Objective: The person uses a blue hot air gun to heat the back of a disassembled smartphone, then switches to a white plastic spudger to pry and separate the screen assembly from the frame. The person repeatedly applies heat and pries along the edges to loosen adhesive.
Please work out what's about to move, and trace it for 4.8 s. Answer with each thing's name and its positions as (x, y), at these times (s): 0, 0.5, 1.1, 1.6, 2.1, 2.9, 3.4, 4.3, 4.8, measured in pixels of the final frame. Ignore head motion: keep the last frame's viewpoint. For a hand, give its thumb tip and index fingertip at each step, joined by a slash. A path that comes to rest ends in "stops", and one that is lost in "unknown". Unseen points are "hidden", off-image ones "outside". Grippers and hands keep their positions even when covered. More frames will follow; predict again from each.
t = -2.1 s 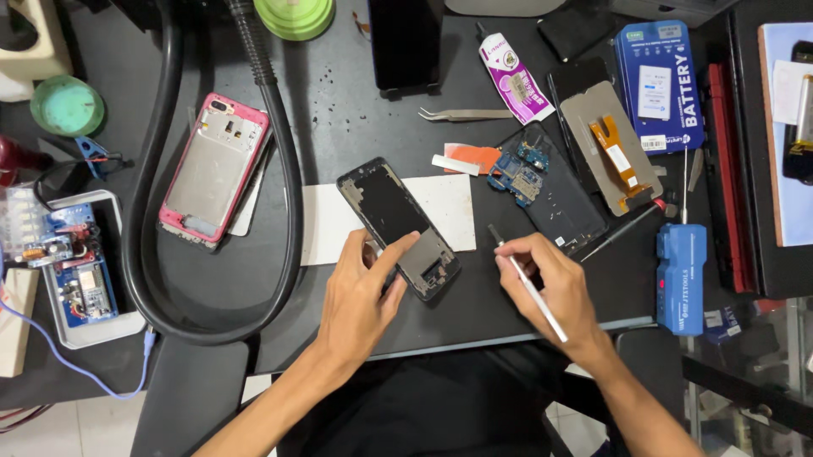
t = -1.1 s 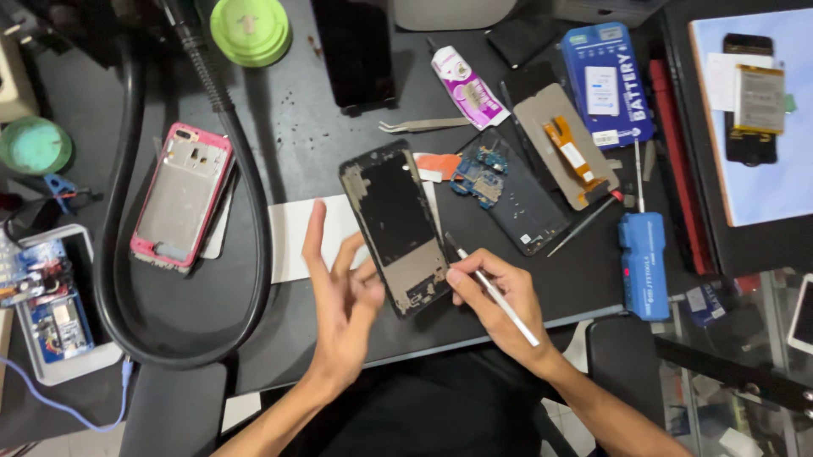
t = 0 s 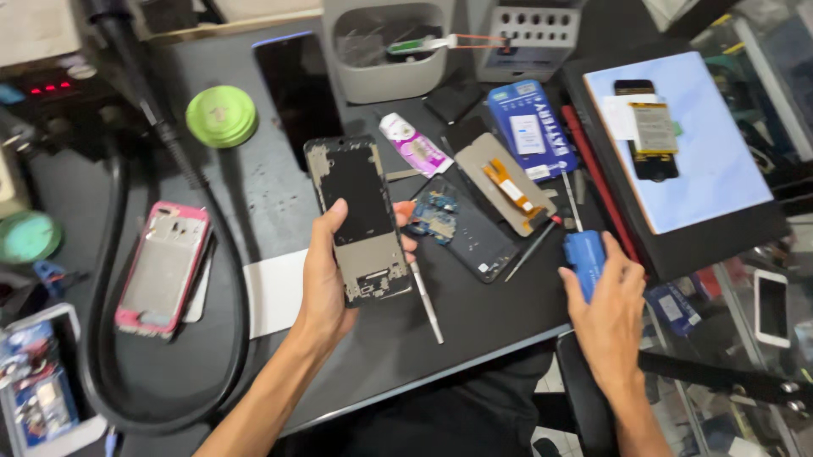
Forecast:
black smartphone frame: (358, 220) (258, 204) (270, 203) (294, 214) (301, 222) stops
blue electric tool with metal rod: (586, 261) (480, 274) (426, 293) (424, 293) (423, 293) (427, 296) stops
left hand: (336, 201)/(404, 209) (187, 181)/(288, 174) (219, 174)/(295, 191) (268, 188)/(314, 211) (275, 192)/(320, 211) (273, 190)/(325, 212) (271, 190)/(323, 208) (278, 199)/(317, 207) (279, 198)/(319, 205)
right hand: (563, 272)/(610, 235) (476, 275)/(463, 236) (415, 308)/(415, 261) (412, 310)/(416, 267) (414, 311)/(415, 267) (420, 318)/(421, 270) stops

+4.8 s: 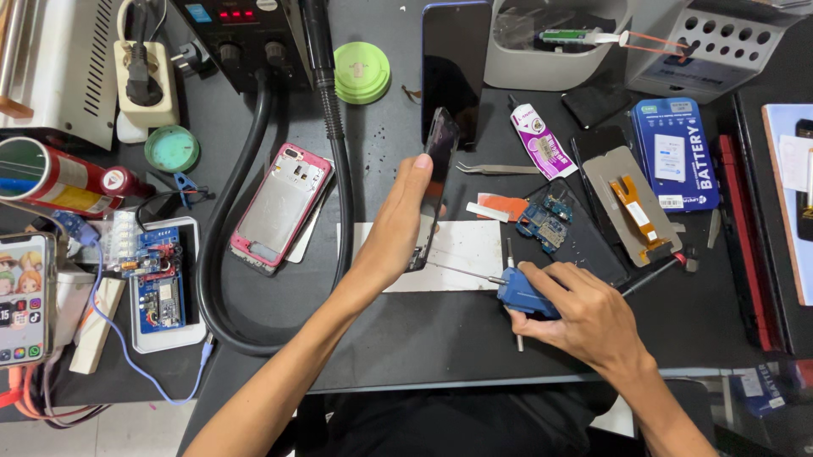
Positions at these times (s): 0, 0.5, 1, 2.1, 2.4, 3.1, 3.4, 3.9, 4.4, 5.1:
black smartphone frame: (434, 190) (432, 189) (429, 195) (454, 260) (439, 213) (407, 162) (405, 163) (409, 167) (408, 165) (402, 165)
blue electric tool with metal rod: (528, 293) (533, 292) (533, 297) (512, 312) (519, 308) (523, 303) (523, 304) (513, 310) (516, 320) (559, 302)
left hand: (419, 161)/(445, 177) (415, 159)/(444, 179) (412, 157)/(453, 190) (470, 216)/(475, 265) (432, 169)/(466, 210) (358, 138)/(437, 151) (356, 146)/(436, 153) (359, 153)/(440, 159) (354, 148)/(443, 150) (349, 127)/(443, 128)
right hand: (512, 316)/(527, 267) (516, 313)/(531, 264) (514, 321)/(532, 271) (502, 336)/(502, 288) (507, 329)/(512, 281) (503, 322)/(517, 275) (501, 322)/(517, 275) (492, 331)/(507, 283) (495, 331)/(498, 302) (533, 315)/(548, 267)

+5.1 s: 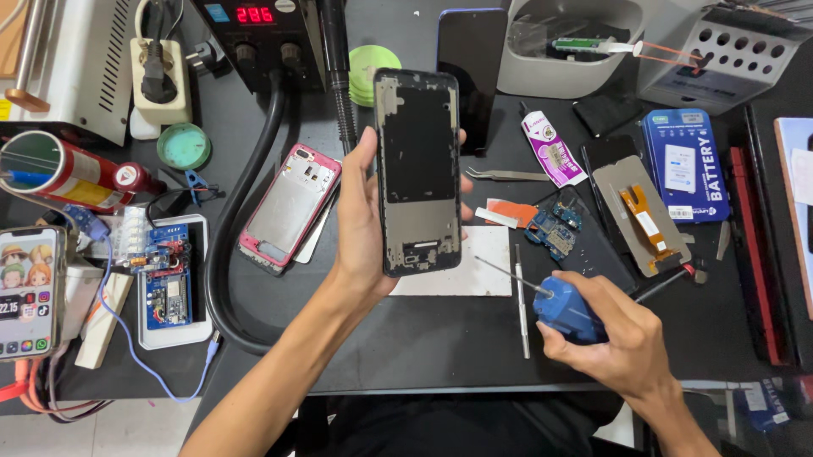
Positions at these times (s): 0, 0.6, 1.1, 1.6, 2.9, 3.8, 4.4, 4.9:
black smartphone frame: (418, 171) (434, 184) (433, 187) (438, 189) (428, 185) (436, 192) (435, 190) (454, 223)
blue electric tool with metal rod: (568, 311) (559, 310) (556, 314) (557, 314) (566, 314) (552, 319) (556, 317) (710, 309)
left hand: (368, 133)/(458, 136) (398, 144)/(460, 173) (402, 147)/(461, 174) (412, 151)/(460, 179) (397, 143)/(461, 158) (408, 147)/(469, 161) (406, 146)/(459, 174) (459, 208)/(473, 214)
right hand: (542, 324)/(557, 275) (539, 326)/(554, 277) (537, 329)/(550, 281) (539, 329)/(554, 282) (545, 332)/(563, 281) (531, 336)/(545, 286) (542, 332)/(555, 284) (678, 306)/(737, 281)

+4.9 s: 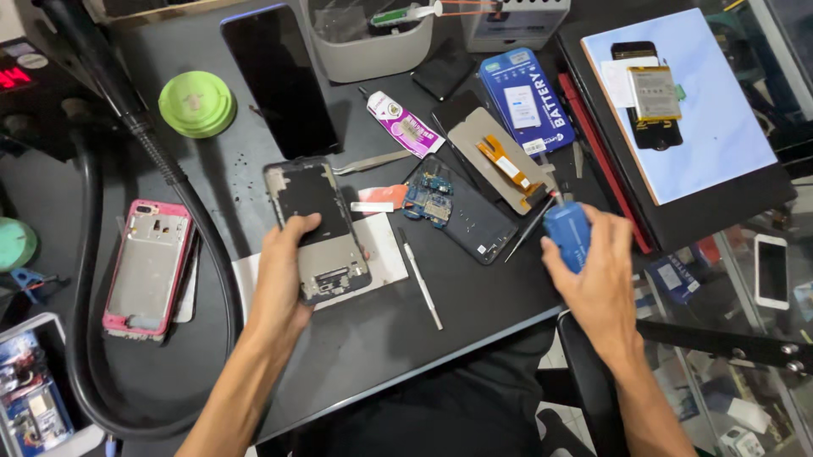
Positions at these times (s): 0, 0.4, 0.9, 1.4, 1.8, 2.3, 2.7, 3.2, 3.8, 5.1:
black smartphone frame: (318, 231) (318, 254) (317, 272) (300, 280) (298, 281) (299, 275) (310, 281) (310, 280) (312, 278) (305, 281)
white-handled pry blade: (420, 281) (420, 281) (420, 281) (444, 271) (460, 308) (411, 345) (418, 348) (406, 345) (413, 349) (421, 346)
blue electric tool with metal rod: (570, 235) (590, 227) (585, 247) stops
left hand: (315, 215)/(336, 216) (318, 252)/(329, 247) (323, 284)/(303, 254) (310, 290)/(279, 255) (313, 287)/(282, 258) (319, 287)/(296, 263) (324, 287)/(316, 273) (322, 284)/(312, 273) (319, 287)/(315, 278) (321, 288)/(308, 273)
right hand: (546, 240)/(583, 203) (567, 230)/(611, 194) (439, 319)/(446, 283) (458, 285)/(470, 264) (423, 283)/(425, 272) (391, 333)/(382, 318) (389, 331)/(388, 319) (387, 335)/(376, 316) (395, 335)/(382, 322) (390, 328)/(394, 318)

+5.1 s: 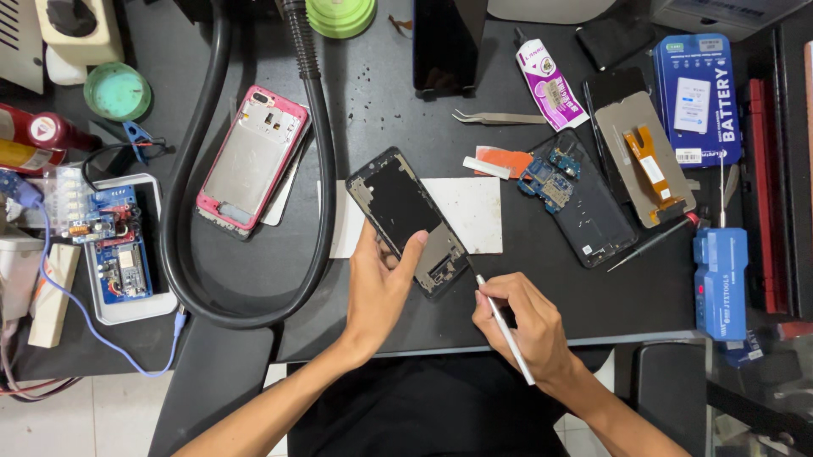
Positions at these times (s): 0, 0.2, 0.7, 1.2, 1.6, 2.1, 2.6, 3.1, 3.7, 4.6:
white-handled pry blade: (503, 325) (504, 324) (505, 325) (502, 320) (504, 316) (502, 311) (507, 316) (517, 314) (509, 315) (506, 311)
left hand: (422, 235)/(411, 214) (422, 238)/(411, 213) (424, 239)/(411, 210) (419, 228)/(410, 209) (422, 223)/(410, 198) (419, 223)/(407, 196) (417, 221)/(405, 194) stops
right hand: (478, 297)/(488, 289) (479, 297)/(489, 289) (478, 296)/(490, 290) (476, 295)/(485, 285) (475, 291)/(485, 283) (476, 286)/(485, 280) (476, 288)/(488, 283) (486, 286)/(493, 274) (475, 287)/(487, 280) (472, 282)/(481, 274)

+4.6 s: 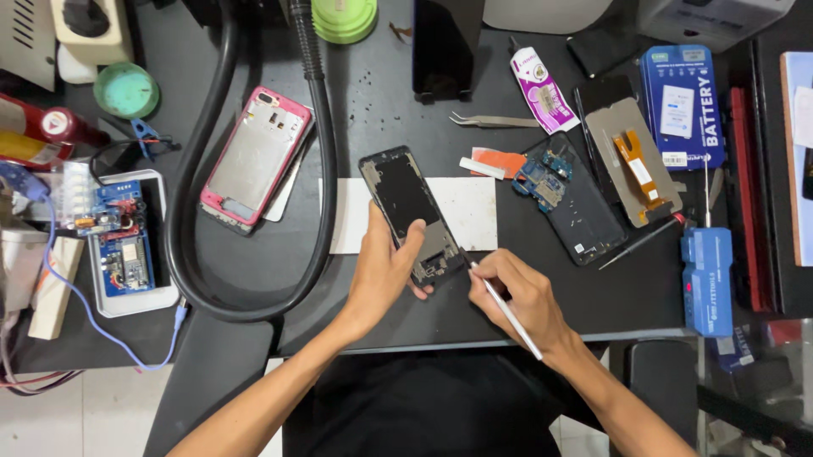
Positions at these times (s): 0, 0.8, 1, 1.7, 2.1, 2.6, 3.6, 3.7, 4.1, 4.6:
white-handled pry blade: (504, 307) (484, 278) (487, 273) (501, 321) (495, 316) (481, 290) (477, 282) (483, 291) stops
right hand: (471, 279)/(479, 271) (457, 255)/(461, 245) (458, 248)/(462, 240) (474, 294)/(481, 282) (469, 289)/(477, 281) (457, 262)/(465, 259) (452, 254)/(460, 251) (456, 261)/(465, 258) stops

